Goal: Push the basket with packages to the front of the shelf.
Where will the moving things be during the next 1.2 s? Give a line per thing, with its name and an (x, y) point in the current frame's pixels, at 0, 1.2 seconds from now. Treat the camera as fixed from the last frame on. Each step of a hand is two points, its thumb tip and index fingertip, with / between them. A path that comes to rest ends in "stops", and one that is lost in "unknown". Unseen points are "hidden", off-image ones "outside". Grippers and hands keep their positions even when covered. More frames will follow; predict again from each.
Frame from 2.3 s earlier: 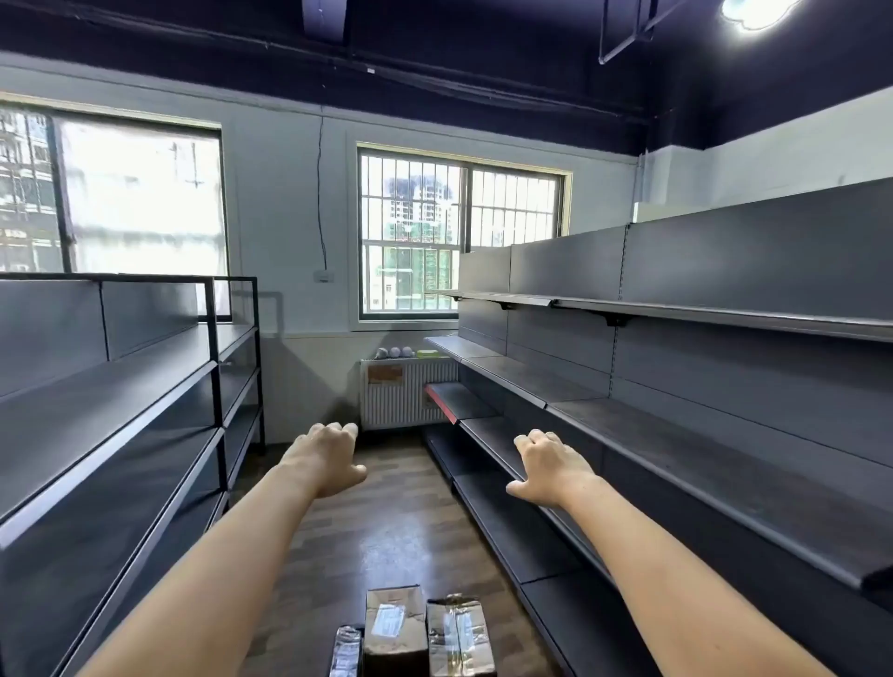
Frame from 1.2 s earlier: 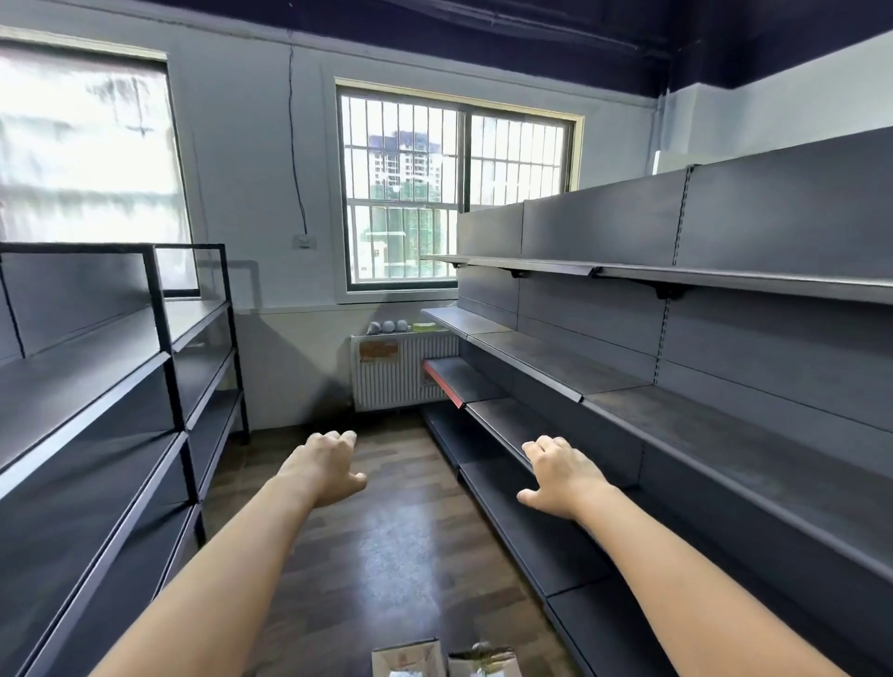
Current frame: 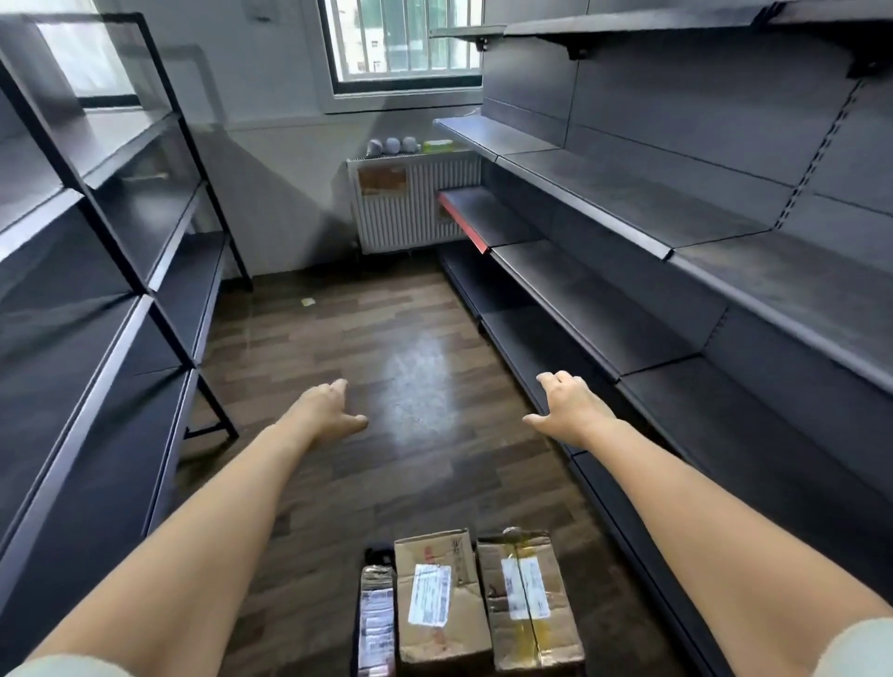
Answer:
left hand: (364, 415)/(340, 391) (380, 562)/(354, 559)
right hand: (522, 412)/(540, 377) (545, 541)/(564, 527)

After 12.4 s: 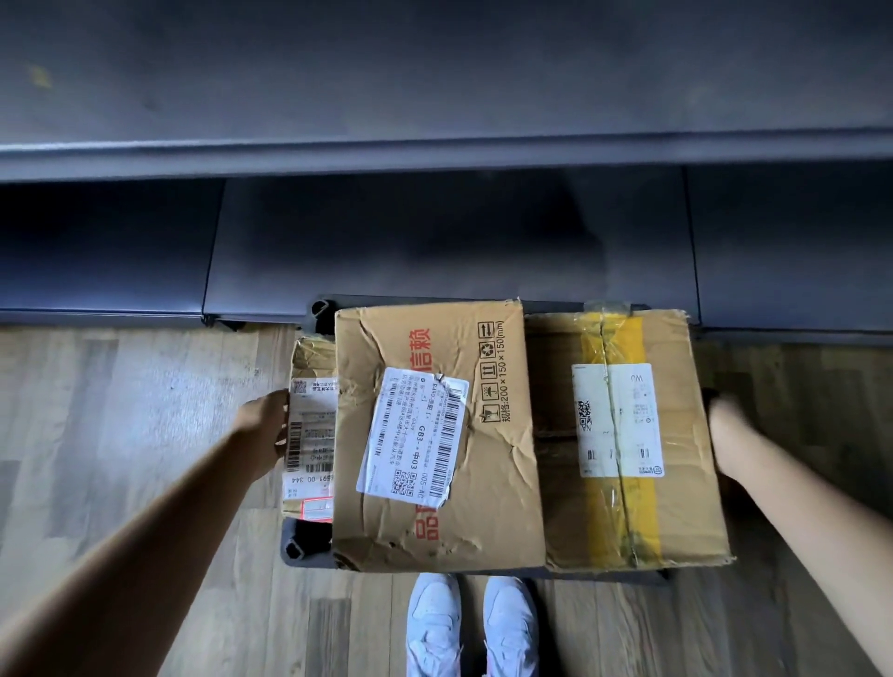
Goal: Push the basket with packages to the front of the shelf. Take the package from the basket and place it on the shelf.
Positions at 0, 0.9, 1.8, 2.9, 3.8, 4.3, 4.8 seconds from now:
black plastic basket: (481, 440) (475, 490) (475, 490) hidden hidden hidden hidden
cardboard box with red print: (437, 436) (436, 436) (390, 421) hidden hidden hidden hidden
cardboard box with yellow tape: (624, 440) (640, 451) (640, 451) hidden hidden hidden hidden
left hand: (289, 400)/(305, 405) (379, 469)/(370, 437) (318, 478)/(306, 419) unknown
right hand: (704, 395)/(687, 400) (506, 437)/(534, 389) (477, 450)/(541, 366) unknown

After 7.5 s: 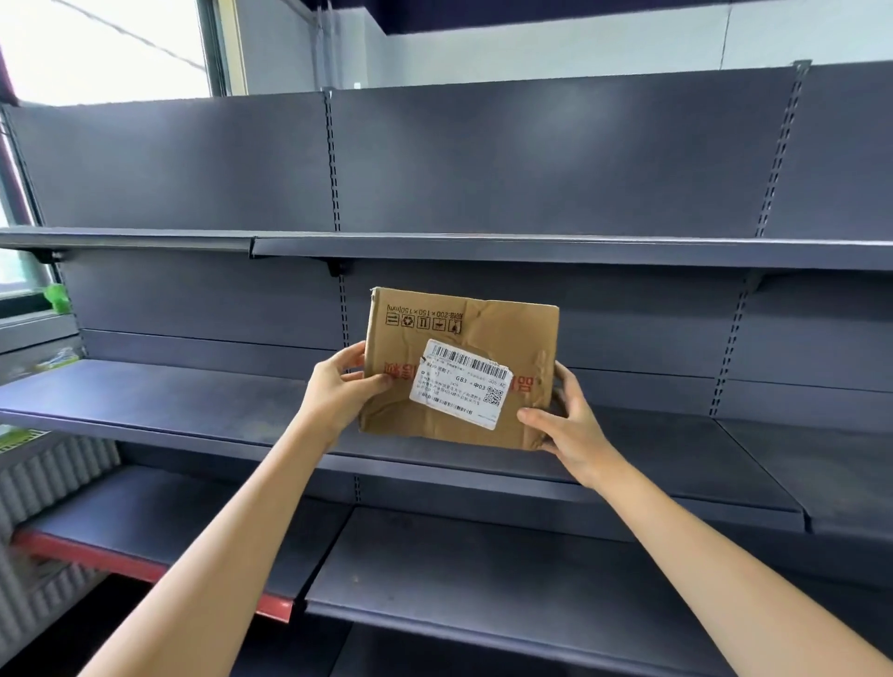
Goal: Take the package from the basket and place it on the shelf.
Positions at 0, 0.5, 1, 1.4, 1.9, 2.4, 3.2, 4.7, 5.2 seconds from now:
cardboard box with red print: (459, 368) (478, 410) (460, 418) (486, 407) (505, 401) (507, 388) stops
left hand: (389, 381)/(378, 341) (417, 422)/(410, 390) (410, 427)/(403, 396) (435, 427)/(435, 394) (459, 428)/(452, 400) (483, 416)/(460, 394) (488, 406)/(463, 387) (435, 567)/(431, 536) outside
right hand: (513, 410)/(536, 361) (534, 446)/(557, 391) (513, 463)/(539, 415) (535, 453)/(556, 411) (544, 447)/(560, 406) (543, 433)/(557, 397) (541, 421)/(555, 397) (548, 607)/(579, 567) outside

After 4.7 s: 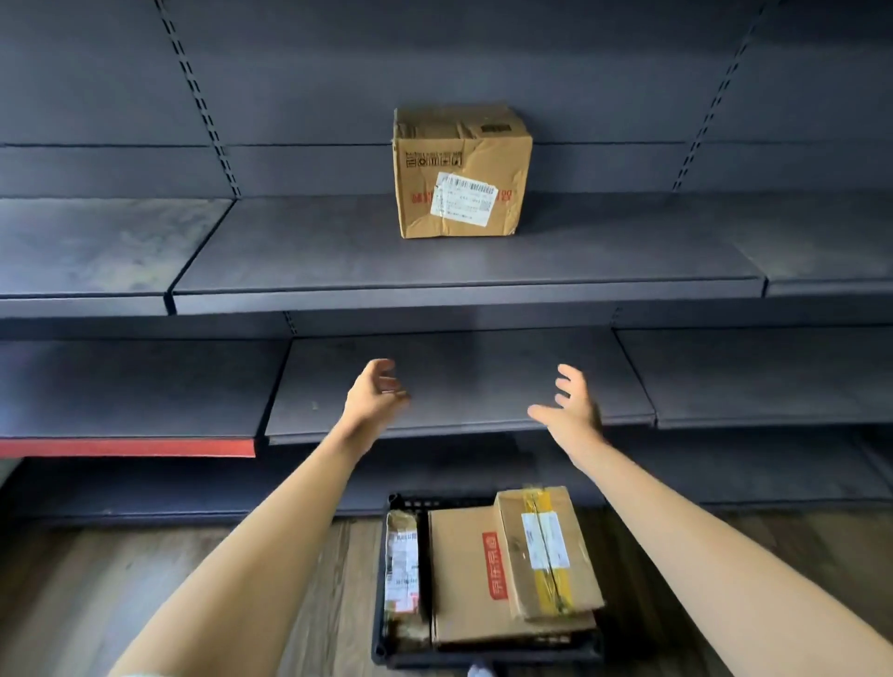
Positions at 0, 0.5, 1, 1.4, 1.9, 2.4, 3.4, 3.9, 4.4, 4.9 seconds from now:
cardboard box with yellow tape: (547, 550) (547, 550) (547, 550) (551, 548) (542, 556) (511, 522) (450, 387) (427, 279) (438, 273) (450, 326)
left hand: (406, 397)/(394, 366) (431, 525)/(425, 494) (481, 533)/(480, 513) (509, 507)/(510, 484) (516, 511)/(509, 487) (473, 505)/(456, 498) (388, 404)/(361, 396) (349, 300)/(308, 285) (360, 294)/(313, 275) (381, 347)/(341, 329)
right hand: (529, 410)/(556, 368) (569, 563)/(588, 523) (566, 615)/(590, 600) (560, 616)/(593, 613) (544, 602)/(573, 605) (537, 550)/(560, 536) (507, 385)/(525, 358) (495, 276)/(518, 230) (508, 266)/(546, 212) (501, 317)/(528, 296)

